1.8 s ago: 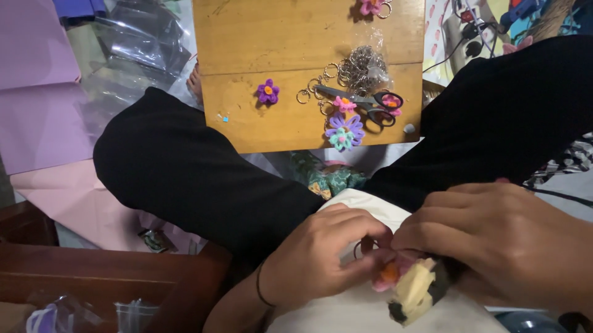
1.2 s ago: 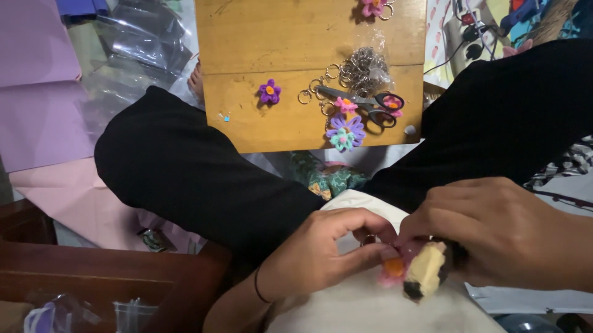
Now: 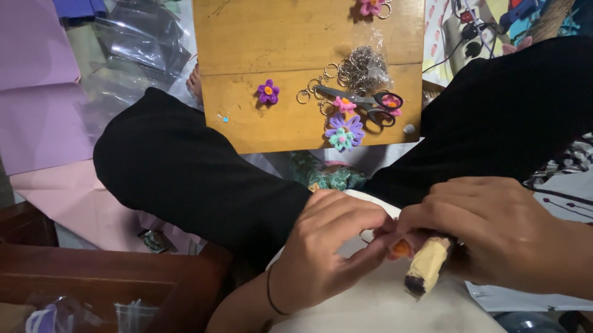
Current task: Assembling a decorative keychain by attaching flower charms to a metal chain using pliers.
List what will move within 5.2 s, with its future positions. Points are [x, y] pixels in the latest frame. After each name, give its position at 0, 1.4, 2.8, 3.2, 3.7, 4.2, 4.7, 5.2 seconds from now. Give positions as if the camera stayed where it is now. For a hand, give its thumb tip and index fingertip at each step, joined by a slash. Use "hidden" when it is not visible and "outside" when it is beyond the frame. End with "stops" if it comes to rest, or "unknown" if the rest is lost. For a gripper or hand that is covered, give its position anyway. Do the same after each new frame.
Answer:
red-handled pliers with taped jaws: [435, 254] [464, 270] [442, 293] [445, 300] [446, 303] [445, 306] stops
pink flower charm with key ring: [400, 247] [388, 255] [398, 280] [399, 281] [401, 283] [400, 284] stops
left hand: [391, 249]/[387, 232] [374, 248]/[370, 242] [397, 291]/[393, 282] [398, 296]/[398, 280] [401, 295]/[401, 286] [398, 298]/[399, 285] [399, 305]/[400, 286] [399, 306]/[401, 290]
right hand: [419, 252]/[407, 224] [490, 294]/[418, 240] [472, 303]/[436, 259] [454, 314]/[434, 266] [457, 310]/[450, 277] [452, 320]/[446, 275] [454, 323]/[447, 282] [451, 330]/[445, 284]

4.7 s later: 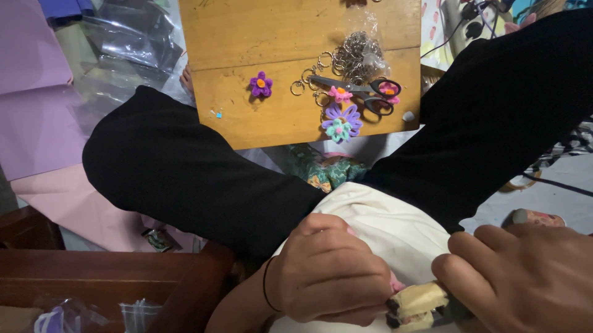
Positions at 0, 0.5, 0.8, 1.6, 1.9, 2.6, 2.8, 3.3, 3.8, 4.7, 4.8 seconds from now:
left hand: [395, 306]/[396, 287] [395, 307]/[397, 290] [394, 303]/[399, 292] [393, 303]/[398, 294] [394, 302]/[399, 292] [392, 305]/[395, 294] [394, 298]/[392, 293] [395, 301]/[395, 292] [395, 298]/[395, 291] [394, 291]/[393, 286] [393, 292]/[396, 287]
right hand: [458, 320]/[450, 278] [455, 327]/[449, 280] [459, 321]/[455, 280] [452, 314]/[453, 283] [452, 321]/[452, 281] [451, 318]/[452, 280] [455, 314]/[450, 276] [455, 309]/[451, 278] [457, 311]/[452, 279] [459, 303]/[449, 276] [461, 310]/[453, 276]

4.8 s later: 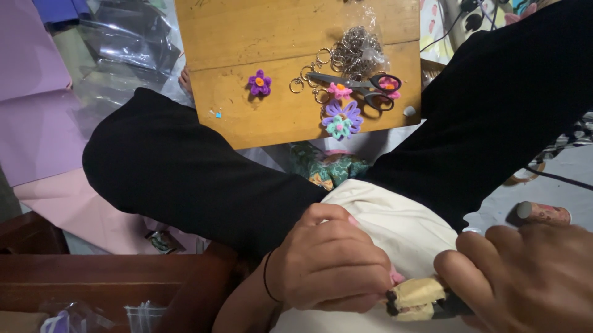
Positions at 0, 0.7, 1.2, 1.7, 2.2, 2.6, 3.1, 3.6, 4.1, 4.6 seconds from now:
red-handled pliers with taped jaws: [448, 299] [432, 287] [414, 263] [431, 186] [450, 173] [482, 235] [469, 247] [471, 263] [481, 280] [488, 298]
pink flower charm with key ring: [396, 278] [385, 277] [371, 270] [368, 247] [373, 234] [375, 235] [383, 257] [385, 261] [388, 272] [400, 291]
left hand: [392, 289]/[395, 285] [380, 285]/[383, 273] [369, 264]/[370, 252] [355, 235]/[355, 232] [361, 227]/[355, 225] [360, 228]/[358, 226] [382, 259]/[377, 249] [392, 273]/[385, 263] [395, 271]/[389, 276] [401, 294]/[403, 294]
right hand: [464, 305]/[455, 272] [447, 303]/[435, 268] [417, 280]/[408, 243] [433, 210]/[402, 169] [438, 212]/[445, 206] [479, 243]/[452, 207] [495, 231]/[496, 165] [515, 248]/[545, 133] [530, 265]/[536, 198] [501, 231]/[515, 224]

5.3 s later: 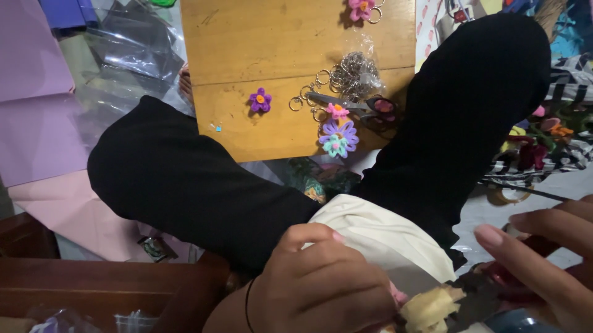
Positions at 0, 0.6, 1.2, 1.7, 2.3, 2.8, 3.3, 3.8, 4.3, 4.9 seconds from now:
red-handled pliers with taped jaws: [475, 299] [475, 293] [474, 295] [476, 296] [490, 276] [432, 97] [397, 80] [471, 85] [511, 109] [445, 242]
pink flower charm with key ring: [397, 300] [398, 295] [398, 295] [397, 294] [399, 282] [370, 247] [358, 208] [365, 228] [367, 235] [369, 255]
left hand: [398, 316]/[398, 299] [394, 305]/[394, 300] [398, 310]/[399, 296] [399, 309]/[398, 297] [389, 278]/[390, 264] [358, 247]/[353, 236] [347, 213]/[340, 204] [349, 228]/[344, 222] [349, 233]/[346, 224] [358, 249]/[356, 242]
right hand: [483, 292]/[472, 233] [485, 292]/[469, 227] [485, 285]/[465, 235] [489, 287]/[463, 240] [480, 277]/[477, 215] [441, 121]/[421, 121] [390, 113]/[402, 88] [464, 122]/[478, 93] [503, 207]/[496, 141] [472, 258]/[478, 256]

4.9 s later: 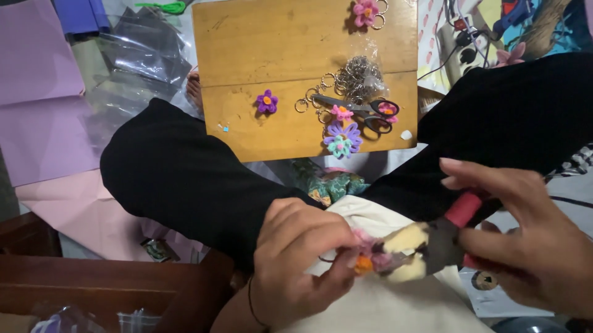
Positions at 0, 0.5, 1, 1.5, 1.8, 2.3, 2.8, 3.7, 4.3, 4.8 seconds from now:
red-handled pliers with taped jaws: [442, 244] [443, 279] [452, 295] [455, 300] [459, 297] [480, 266] [426, 264] [459, 233] [519, 208] [489, 211]
pink flower charm with key ring: [368, 255] [371, 274] [378, 283] [380, 286] [383, 290] [395, 249] [392, 243] [397, 236] [380, 244] [376, 245]
left hand: [357, 250]/[355, 242] [376, 292]/[373, 281] [379, 302]/[382, 288] [381, 306]/[383, 287] [385, 313]/[388, 290] [388, 242]/[388, 236] [385, 252]/[388, 232] [389, 244]/[383, 230] [369, 244]/[367, 237] [364, 242]/[362, 234]
right hand: [468, 260]/[474, 258] [494, 285]/[470, 272] [486, 293]/[474, 279] [489, 290]/[466, 257] [489, 291]/[460, 266] [457, 278]/[435, 238] [439, 283]/[408, 239] [449, 261]/[424, 211] [497, 219]/[514, 223] [493, 236]/[444, 223]

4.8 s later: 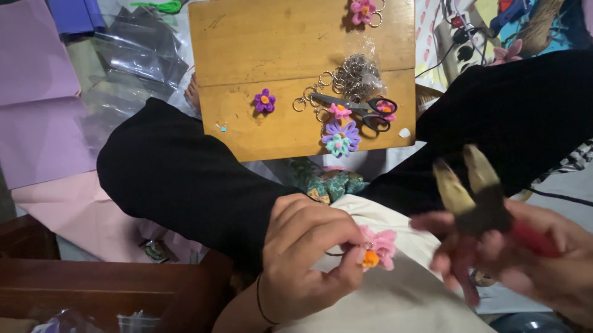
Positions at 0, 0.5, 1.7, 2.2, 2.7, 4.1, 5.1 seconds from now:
red-handled pliers with taped jaws: [484, 215] [485, 213] [441, 275] [451, 276] [448, 256] [439, 241] [434, 262]
pink flower charm with key ring: [373, 251] [374, 253] [385, 273] [388, 279] [389, 291] [383, 278] [376, 284]
left hand: [361, 247]/[359, 239] [360, 252]/[360, 242] [391, 278]/[384, 276] [389, 276]/[387, 282] [373, 278]/[373, 274] [368, 265]/[374, 258] [364, 276]/[372, 275]
right hand: [488, 239]/[440, 226] [472, 256]/[468, 218] [489, 265]/[503, 265] [480, 264]/[487, 253] [474, 255]/[487, 247] [467, 240]/[487, 242] [470, 280]/[497, 249]

